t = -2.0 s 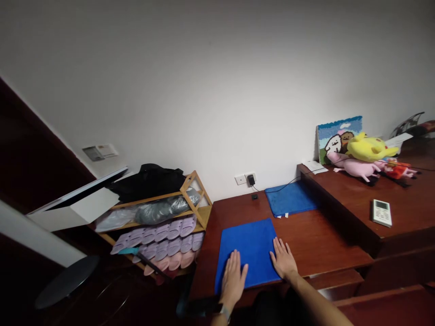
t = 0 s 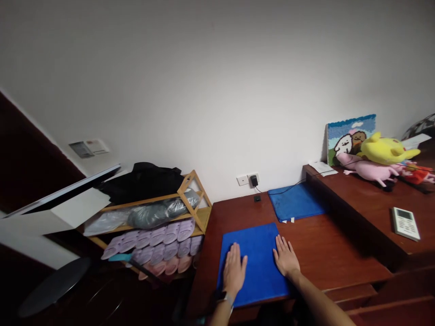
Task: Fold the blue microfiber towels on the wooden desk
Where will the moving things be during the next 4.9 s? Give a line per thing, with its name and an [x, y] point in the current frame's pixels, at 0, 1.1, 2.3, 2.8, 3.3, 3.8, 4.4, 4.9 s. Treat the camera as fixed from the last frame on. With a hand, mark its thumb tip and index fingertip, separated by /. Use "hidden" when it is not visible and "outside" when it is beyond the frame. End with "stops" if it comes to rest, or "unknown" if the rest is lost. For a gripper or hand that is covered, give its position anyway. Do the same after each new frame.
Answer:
left hand: [245, 258]/[239, 245] [226, 261]/[221, 250] [268, 250]/[265, 237] [226, 258]/[222, 246] [226, 259]/[223, 245] [238, 243]/[234, 232] [258, 239]/[255, 227] [220, 251]/[217, 244]
right hand: [274, 250]/[276, 238] [274, 250]/[276, 239] [272, 241]/[273, 230] [272, 241]/[274, 230] [271, 234]/[273, 224] stops

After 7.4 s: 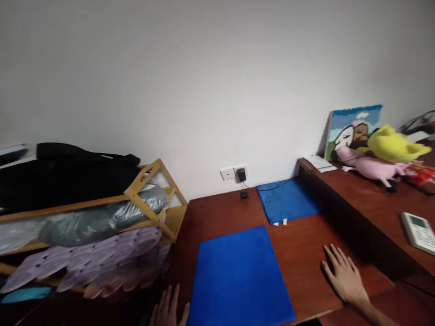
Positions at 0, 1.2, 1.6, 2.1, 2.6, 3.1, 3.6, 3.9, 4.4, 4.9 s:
left hand: [185, 303]/[179, 283] outside/[264, 296] outside/[214, 319] outside outside/[227, 320] [275, 325]/[266, 293] outside/[202, 312] outside/[202, 312] [280, 301]/[273, 274] [222, 306]/[212, 286]
right hand: [325, 264]/[327, 247] [278, 304]/[273, 280] [283, 311]/[278, 283] outside/[279, 296] outside/[280, 296] outside/[277, 296] [287, 325]/[280, 290] [275, 298]/[275, 272] [275, 298]/[270, 274] [273, 295]/[272, 271]

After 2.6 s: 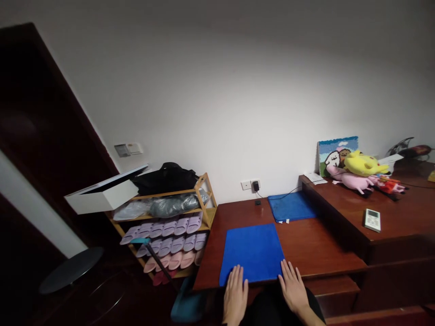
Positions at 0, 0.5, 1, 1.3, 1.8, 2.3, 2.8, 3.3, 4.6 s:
left hand: [244, 281]/[243, 265] [273, 271]/[269, 257] [233, 278]/[228, 266] [234, 279]/[228, 266] [277, 260]/[275, 248] [241, 262]/[234, 252] [240, 266]/[232, 256] [239, 267]/[232, 255] [237, 252]/[232, 244]
right hand: [279, 277]/[279, 263] [279, 281]/[278, 265] [283, 280]/[280, 260] [275, 260]/[277, 248] [276, 264]/[274, 251] [274, 260]/[275, 249] [278, 262]/[279, 251] [274, 249]/[275, 240] [275, 249]/[276, 239]

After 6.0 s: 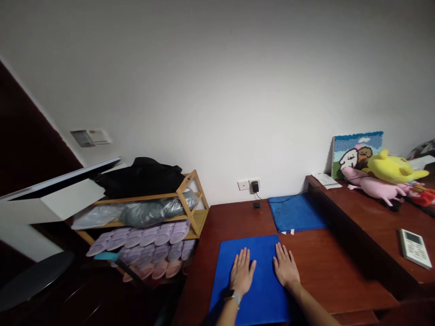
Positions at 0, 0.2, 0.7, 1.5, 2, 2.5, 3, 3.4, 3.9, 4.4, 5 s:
left hand: [254, 262]/[249, 249] [236, 261]/[230, 250] [232, 262]/[227, 250] [273, 251]/[270, 239] [229, 252]/[226, 242] [248, 280]/[246, 260] [217, 281]/[216, 265] [236, 296]/[235, 274] [211, 290]/[211, 274] [283, 305]/[280, 280] [227, 317]/[222, 293]
right hand: [275, 258]/[276, 245] [275, 258]/[276, 245] [273, 248]/[274, 237] [274, 250]/[274, 238] [274, 248]/[275, 237] [274, 249]/[276, 238] [275, 250]/[276, 239] [278, 286]/[279, 268] [281, 285]/[281, 268] [282, 301]/[278, 280] [282, 298]/[279, 278]

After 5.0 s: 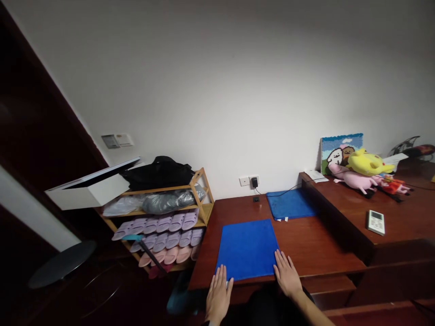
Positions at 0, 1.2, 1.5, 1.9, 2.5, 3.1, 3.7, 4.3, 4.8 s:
left hand: [231, 280]/[227, 264] [267, 252]/[263, 241] [235, 258]/[230, 248] [230, 261]/[226, 249] [265, 243]/[263, 233] [228, 248]/[222, 239] [225, 247]/[220, 238] [257, 231]/[254, 223] [218, 243]/[216, 237]
right hand: [275, 266]/[273, 253] [271, 253]/[270, 242] [271, 253]/[272, 242] [267, 241]/[268, 232] [268, 244]/[267, 234] [268, 238]/[269, 230] [265, 230]/[266, 223] stops

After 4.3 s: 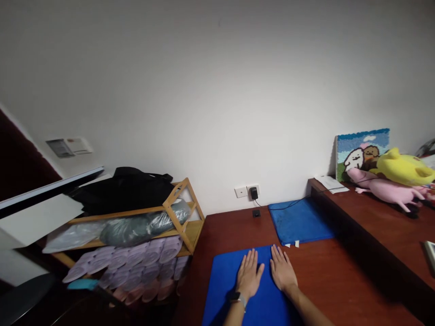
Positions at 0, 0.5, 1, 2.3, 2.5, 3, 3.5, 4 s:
stack of lighter blue microfiber towels: [301, 221] [301, 221] [301, 221] [312, 243] [320, 260] [335, 282] [338, 291] [338, 294]
left hand: [260, 267]/[256, 251] [207, 285]/[205, 273] [198, 294]/[196, 282] [196, 293]/[196, 282] [198, 303]/[200, 290] outside outside outside
right hand: [272, 262]/[271, 249] [272, 261]/[271, 249] [272, 262]/[272, 248] [307, 279]/[304, 264] [317, 305]/[312, 285] outside/[320, 315] outside/[316, 323] outside/[303, 325]

